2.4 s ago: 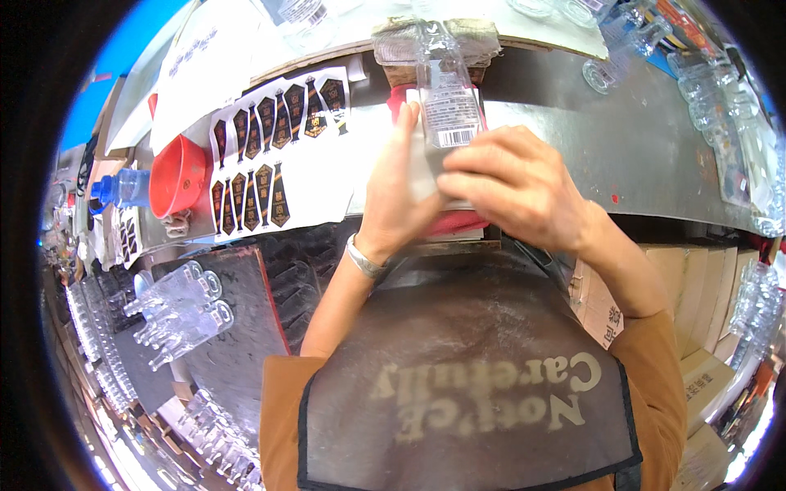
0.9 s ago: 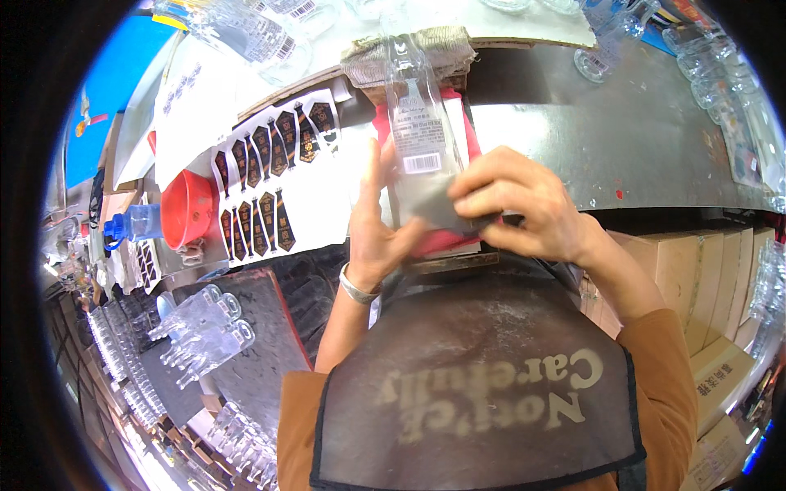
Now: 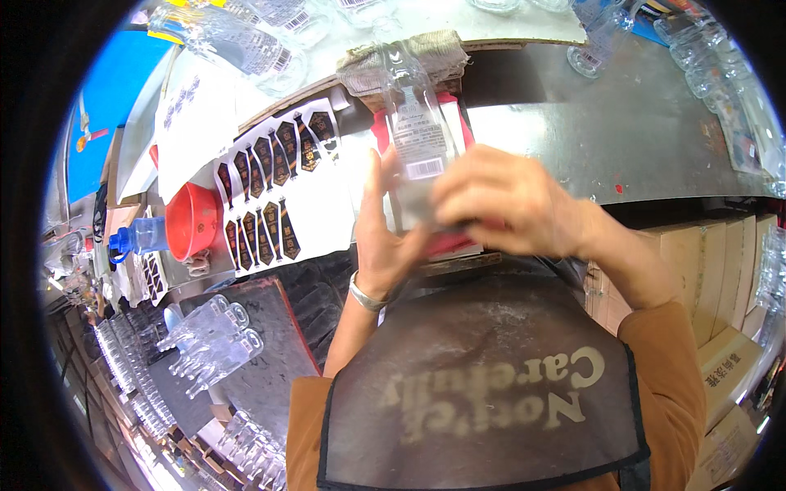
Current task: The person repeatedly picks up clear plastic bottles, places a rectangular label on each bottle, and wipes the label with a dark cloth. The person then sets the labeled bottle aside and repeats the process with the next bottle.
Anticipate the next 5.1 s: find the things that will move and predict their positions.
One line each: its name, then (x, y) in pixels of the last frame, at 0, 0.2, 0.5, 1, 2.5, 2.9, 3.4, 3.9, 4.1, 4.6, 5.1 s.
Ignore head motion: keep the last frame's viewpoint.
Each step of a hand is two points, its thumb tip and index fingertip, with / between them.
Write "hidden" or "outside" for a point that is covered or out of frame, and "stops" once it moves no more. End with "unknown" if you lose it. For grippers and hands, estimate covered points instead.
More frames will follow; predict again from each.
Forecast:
clear bottle with barcode label: (420, 145) (412, 148) (413, 147) (646, 104) (596, 38) (596, 38) (596, 38) (596, 38) (596, 38) hidden hidden
flat black wiping pad: (452, 221) (478, 53) (579, 74) (703, 139) (710, 164) (721, 47) (692, 39) (722, 97) (729, 149) (649, 105) (668, 134)
clear bottle: hidden hidden hidden hidden (693, 124) (519, 124) (491, 133) (415, 149) (420, 153) (423, 126) (428, 141)
pair of clear bottles: hidden hidden hidden hidden hidden (708, 48) (681, 38) (692, 70) (683, 114) (593, 84) (599, 83)
left hand: (427, 211)/(373, 147) (424, 215)/(370, 144) (373, 105)/(393, 96) (473, 173)/(452, 109) (560, 169)/(577, 88) (528, 177)/(503, 96) (511, 181)/(467, 109) (439, 166)/(399, 110) (427, 148)/(389, 110) (432, 155)/(370, 102) (417, 208)/(354, 149)
right hand: (465, 201)/(448, 191) (483, 59)/(465, 43) (437, 22)/(434, 31) (693, 58)/(695, 58) (703, 103)/(703, 86) unknown

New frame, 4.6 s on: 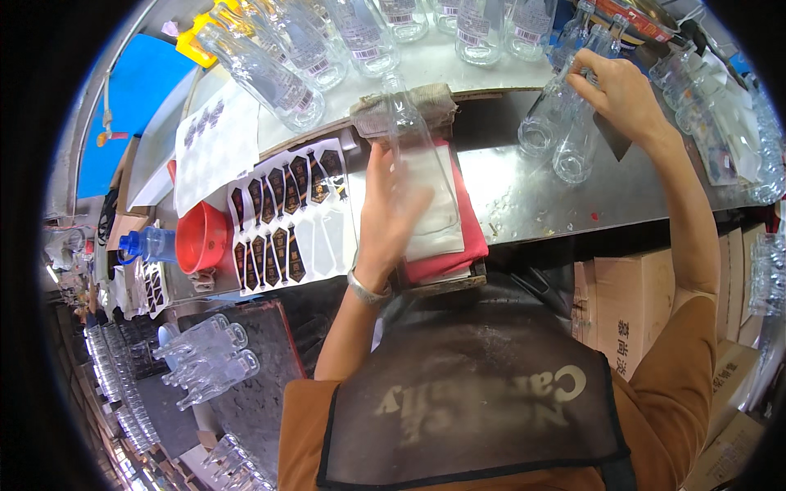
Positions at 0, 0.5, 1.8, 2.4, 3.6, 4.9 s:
flat black wiping pad: (613, 135) (630, 157) (544, 216) (524, 224) (459, 183) (494, 232)
black and gold tie-shaped label: (332, 166) (332, 166) (331, 249) (384, 133) (427, 175) (427, 174)
left hand: (427, 190)/(376, 144) (413, 237)/(361, 183) (366, 274)/(352, 250) (383, 176)/(388, 155) (432, 191)/(411, 143) (443, 217)/(387, 151)
right hand: (573, 77)/(581, 70) (602, 99)/(606, 62) (525, 173)/(523, 157) (500, 183)/(499, 169) (406, 123)/(428, 128) (439, 180)/(441, 152)

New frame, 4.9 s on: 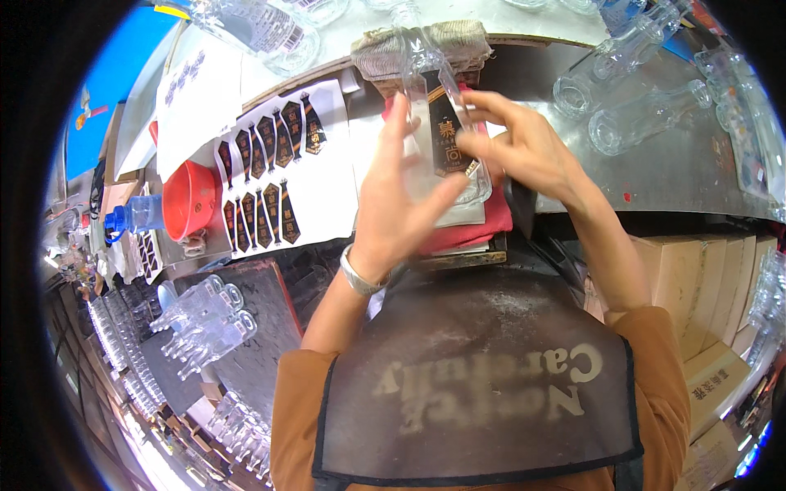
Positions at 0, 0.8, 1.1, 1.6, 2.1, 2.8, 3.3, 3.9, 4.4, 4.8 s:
flat black wiping pad: (521, 205) (515, 223) (524, 211) (519, 143) (518, 132) (451, 22) (453, 18) (443, 47) (444, 135) (495, 70)
black and gold tie-shaped label: (447, 130) (445, 131) (447, 133) (449, 139) (449, 139) (449, 139) (448, 139) (449, 137) (451, 151) (446, 136)
left hand: (463, 182)/(396, 98) (439, 166)/(403, 110) (428, 151)/(393, 96) (437, 124)/(425, 70) unknown
right hand: (462, 138)/(463, 101) (465, 153)/(466, 118) (473, 146)/(472, 118) (546, 98)/(513, 109) (535, 102)/(514, 96) (457, 23)/outside (457, 24)/outside (449, 33)/(426, 8) (454, 127)/(427, 109) (476, 88)/(460, 66)

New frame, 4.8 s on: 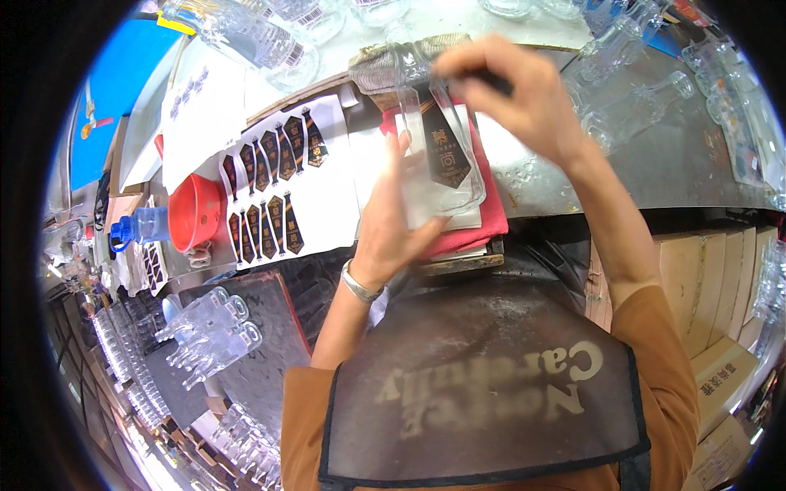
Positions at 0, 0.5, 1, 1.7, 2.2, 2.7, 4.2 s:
flat black wiping pad: (485, 80) hidden hidden (453, 33) (492, 139) (488, 140) (476, 94)
left hand: (439, 216)/(386, 130) (443, 210)/(388, 129) (438, 212)/(400, 134) (434, 205)/(401, 129) (402, 75)/(436, 98) (401, 68)/(441, 91) (465, 220)/(388, 127)
right hand: (468, 98)/(453, 78) (462, 254)/(449, 241) (457, 214)/(438, 199) (462, 29)/(443, 7) (436, 69)/(448, 101) (426, 71)/(448, 107) (462, 106)/(446, 83)

